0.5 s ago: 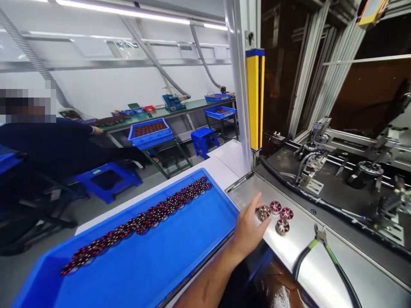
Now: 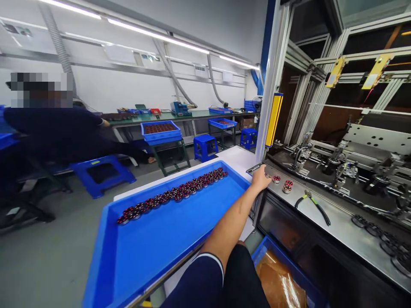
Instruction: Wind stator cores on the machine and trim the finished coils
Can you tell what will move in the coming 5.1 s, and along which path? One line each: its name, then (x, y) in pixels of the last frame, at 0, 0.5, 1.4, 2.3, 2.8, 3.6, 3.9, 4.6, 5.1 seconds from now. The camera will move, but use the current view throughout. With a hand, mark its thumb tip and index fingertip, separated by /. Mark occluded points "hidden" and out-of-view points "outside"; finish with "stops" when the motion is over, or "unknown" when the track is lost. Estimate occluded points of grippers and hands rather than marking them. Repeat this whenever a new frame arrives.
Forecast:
copper-wound stator: (267, 175) (270, 206) (334, 289) (342, 281) (357, 302) outside (356, 300) outside outside
left hand: (272, 170)/(269, 167) (278, 211)/(265, 191) (330, 307)/(331, 256) (351, 304)/(336, 246) outside/(349, 261) outside/(361, 282) outside/(361, 288) outside/(371, 307) outside/(370, 307)

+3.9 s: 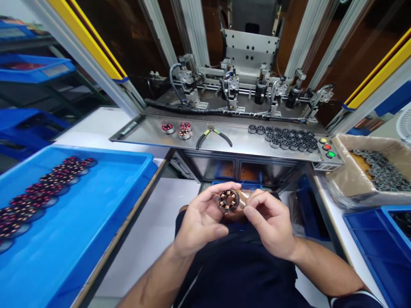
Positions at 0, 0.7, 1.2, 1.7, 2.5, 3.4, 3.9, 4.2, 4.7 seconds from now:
copper-wound stator: (229, 201) (232, 210) (233, 211) (232, 206) (235, 209) (235, 210) (240, 214) (242, 215) (244, 208)
left hand: (232, 227)/(233, 187) (239, 218)/(236, 199) (240, 221)/(238, 198) (241, 216)/(237, 193) (241, 218)/(241, 196) (240, 219)/(242, 196) (247, 230)/(251, 201) (248, 231)/(255, 205) (255, 223)/(246, 196)
right hand: (245, 208)/(249, 215) (248, 205)/(249, 207) (248, 201)/(252, 211) (245, 211)/(248, 215) (250, 209)/(250, 216) (252, 221)/(248, 222) (251, 238)/(246, 215) (250, 237)/(246, 229) (262, 214)/(257, 211)

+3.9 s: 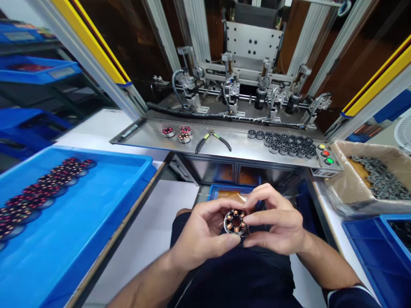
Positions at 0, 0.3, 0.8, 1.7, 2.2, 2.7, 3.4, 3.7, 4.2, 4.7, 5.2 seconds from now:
copper-wound stator: (236, 222) (238, 223) (240, 216) (240, 205) (241, 222) (241, 218) (240, 219) (245, 217) (247, 218) (231, 235) (220, 224)
left hand: (242, 240)/(247, 209) (243, 241)/(251, 212) (250, 231)/(242, 204) (221, 219)/(240, 203) (234, 231)/(248, 216) (248, 235)/(235, 210) (236, 240)/(238, 214) (244, 228)/(252, 213) (246, 234)/(250, 204) (204, 227)/(235, 212) (191, 251)/(206, 206)
right hand: (246, 247)/(241, 224) (245, 246)/(241, 239) (258, 223)/(253, 220) (256, 208)/(252, 215) (256, 221)/(251, 226) (256, 209)/(255, 224) (255, 214)/(253, 222) (260, 228)/(255, 226) (257, 226)/(255, 218) (246, 227)/(239, 233) (247, 220)/(241, 224)

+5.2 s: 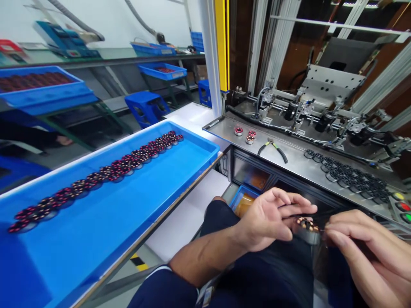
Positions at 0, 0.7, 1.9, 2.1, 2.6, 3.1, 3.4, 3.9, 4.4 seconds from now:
copper-wound stator: (308, 229) (317, 236) (312, 213) (312, 212) (315, 222) (321, 223) (315, 221) (315, 237) (293, 222)
left hand: (298, 239)/(297, 209) (302, 211)/(323, 230) (312, 228)/(308, 206) (310, 228)/(309, 207) (313, 241)/(314, 210) (315, 238)/(322, 213) (305, 229)/(332, 214) (307, 241)/(331, 239) (290, 231)/(307, 221)
right hand: (330, 239)/(327, 239) (341, 235)/(337, 242) (320, 230)/(310, 242) (337, 232)/(306, 231) (313, 229)/(329, 214) (332, 233)/(329, 241) (352, 238)/(344, 232) (343, 235)/(341, 243) (316, 232)/(311, 238)

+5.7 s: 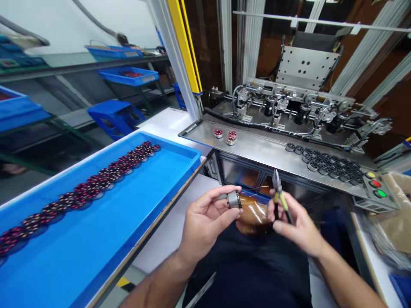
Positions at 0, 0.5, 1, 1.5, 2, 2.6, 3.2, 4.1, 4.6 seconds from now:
copper-wound stator: (234, 200) (251, 201) (251, 202) (253, 206) (253, 207) (257, 212) (257, 213) (257, 210) (255, 204)
green and black cutting pliers: (279, 197) (273, 236) (272, 232) (274, 236) (274, 232) (276, 232) (294, 238) (283, 240) (285, 231)
left hand: (240, 210)/(237, 188) (256, 212)/(254, 191) (255, 214)/(251, 193) (251, 212)/(255, 202) (251, 215)/(255, 205) (254, 223)/(260, 212) (251, 218)/(260, 208) (246, 219)/(253, 203) (246, 216)/(251, 201)
right hand: (273, 216)/(270, 193) (269, 257)/(265, 217) (272, 248)/(262, 219) (275, 256)/(265, 217) (275, 251)/(264, 218) (276, 252)/(267, 215) (292, 262)/(282, 221) (290, 278)/(272, 227) (286, 261)/(270, 223)

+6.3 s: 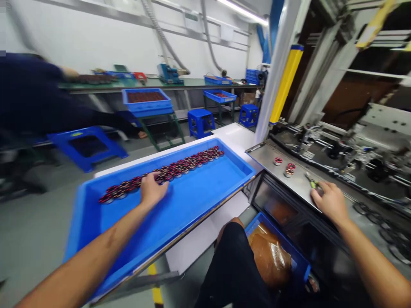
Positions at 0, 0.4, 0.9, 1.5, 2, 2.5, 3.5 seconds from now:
copper-wound stator: (289, 173) (289, 173) (277, 185) (329, 273) (332, 261) (335, 287) (338, 291)
green and black cutting pliers: (315, 185) (336, 192) (399, 223) stops
left hand: (175, 175)/(169, 169) (286, 171)/(283, 167) (282, 191)/(277, 171) (326, 289)/(333, 253) (330, 278)/(336, 240) outside/(340, 261) outside/(350, 280)
right hand: (312, 189)/(315, 185) (310, 189)/(315, 186) (317, 192)/(318, 187) outside outside outside outside

